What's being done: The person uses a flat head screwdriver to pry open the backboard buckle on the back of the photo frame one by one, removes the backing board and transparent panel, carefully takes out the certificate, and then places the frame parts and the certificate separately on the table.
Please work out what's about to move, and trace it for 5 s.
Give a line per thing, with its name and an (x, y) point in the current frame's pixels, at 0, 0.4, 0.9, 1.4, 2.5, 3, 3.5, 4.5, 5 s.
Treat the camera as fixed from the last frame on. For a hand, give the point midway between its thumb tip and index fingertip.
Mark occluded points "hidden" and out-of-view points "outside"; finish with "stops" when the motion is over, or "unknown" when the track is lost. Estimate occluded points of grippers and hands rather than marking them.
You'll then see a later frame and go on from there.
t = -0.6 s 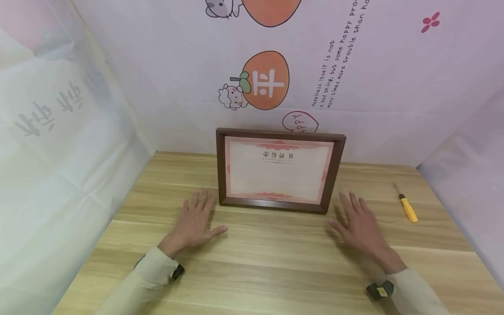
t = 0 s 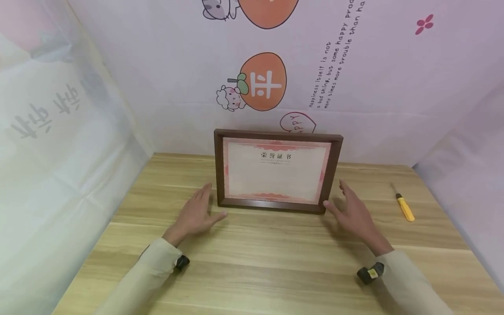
brown wooden photo frame: (276, 171) (276, 171) (276, 171) (276, 172) (281, 182) (275, 197) (272, 212) (271, 220) (271, 222)
left hand: (223, 198) (226, 186) (227, 175) (226, 173) (222, 180) (219, 189) (222, 199) (225, 212) (223, 210)
right hand: (339, 191) (336, 184) (333, 180) (331, 179) (338, 191) (335, 194) (333, 205) (328, 219) (356, 203)

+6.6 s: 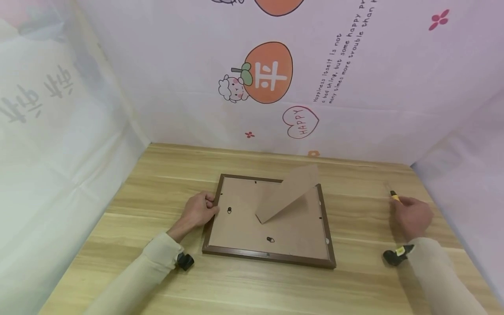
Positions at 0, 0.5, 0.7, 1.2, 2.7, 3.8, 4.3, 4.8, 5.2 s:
yellow-handled screwdriver: (396, 198) (361, 176) (332, 171) (280, 182) (247, 194) (245, 192) (245, 191) (244, 189) (244, 187)
right hand: (400, 199) (363, 175) (338, 174) (286, 184) (253, 196) (252, 193) (251, 192) (250, 188) (250, 186)

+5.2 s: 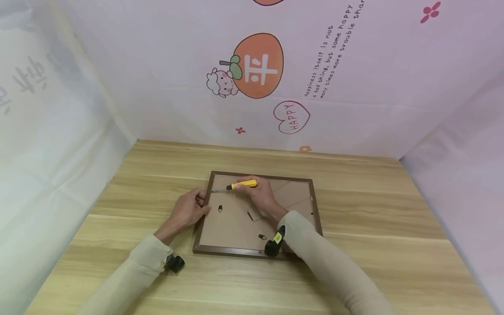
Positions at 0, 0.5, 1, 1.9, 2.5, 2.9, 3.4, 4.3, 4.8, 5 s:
yellow-handled screwdriver: (235, 186) (234, 184) (228, 182) (217, 178) (230, 182) (219, 179) (218, 177) (243, 189) (249, 195) (252, 196)
left hand: (212, 205) (212, 205) (212, 205) (212, 205) (212, 204) (213, 204) (212, 204) (213, 199) (226, 176) (232, 175)
right hand: (241, 184) (237, 182) (229, 181) (217, 179) (231, 181) (218, 178) (216, 178) (249, 187) (256, 195) (259, 196)

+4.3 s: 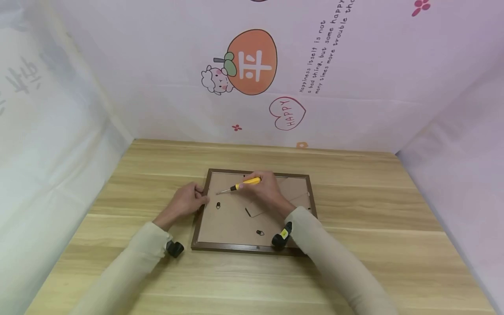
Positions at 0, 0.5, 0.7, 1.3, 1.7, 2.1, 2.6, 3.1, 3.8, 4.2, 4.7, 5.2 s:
brown wooden photo frame: (257, 209) (257, 209) (257, 209) (257, 211) (258, 212) (258, 214) (261, 216) (265, 216) (268, 210) (266, 205) (262, 198) (263, 200)
yellow-handled screwdriver: (239, 186) (246, 192) (249, 193) (251, 195) (255, 194) (257, 193) (258, 191) (259, 190) (261, 189) (261, 189) (260, 193) (254, 198)
left hand: (210, 196) (223, 174) (229, 172) (230, 172) (230, 173) (225, 179) (222, 185) (220, 194) (221, 210) (222, 220) (223, 224) (226, 229)
right hand: (246, 184) (253, 192) (256, 192) (259, 195) (262, 194) (264, 193) (266, 191) (266, 190) (269, 189) (268, 189) (267, 193) (261, 198)

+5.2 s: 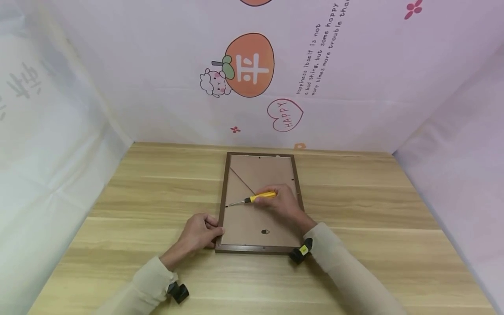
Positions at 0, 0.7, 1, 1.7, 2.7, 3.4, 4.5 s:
yellow-handled screwdriver: (253, 199) (252, 200) (251, 200) (243, 195) (237, 194) (257, 193) (260, 191)
left hand: (225, 230) (228, 212) (228, 213) (228, 212) (227, 212) (229, 193) (234, 192)
right hand: (260, 199) (260, 201) (257, 200) (246, 193) (236, 195) (263, 192) (267, 191)

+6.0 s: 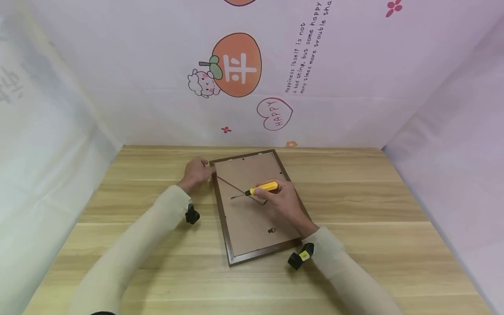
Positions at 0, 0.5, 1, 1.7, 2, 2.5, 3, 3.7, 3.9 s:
brown wooden photo frame: (257, 202) (257, 203) (257, 203) (263, 203) (267, 198) (270, 190) stops
left hand: (216, 166) (221, 161) (221, 163) (213, 176) (211, 184) (217, 199) (221, 213) (220, 219) (219, 215)
right hand: (261, 189) (261, 190) (262, 189) (261, 189) (260, 189) (257, 189) (256, 189) (254, 184) (253, 182)

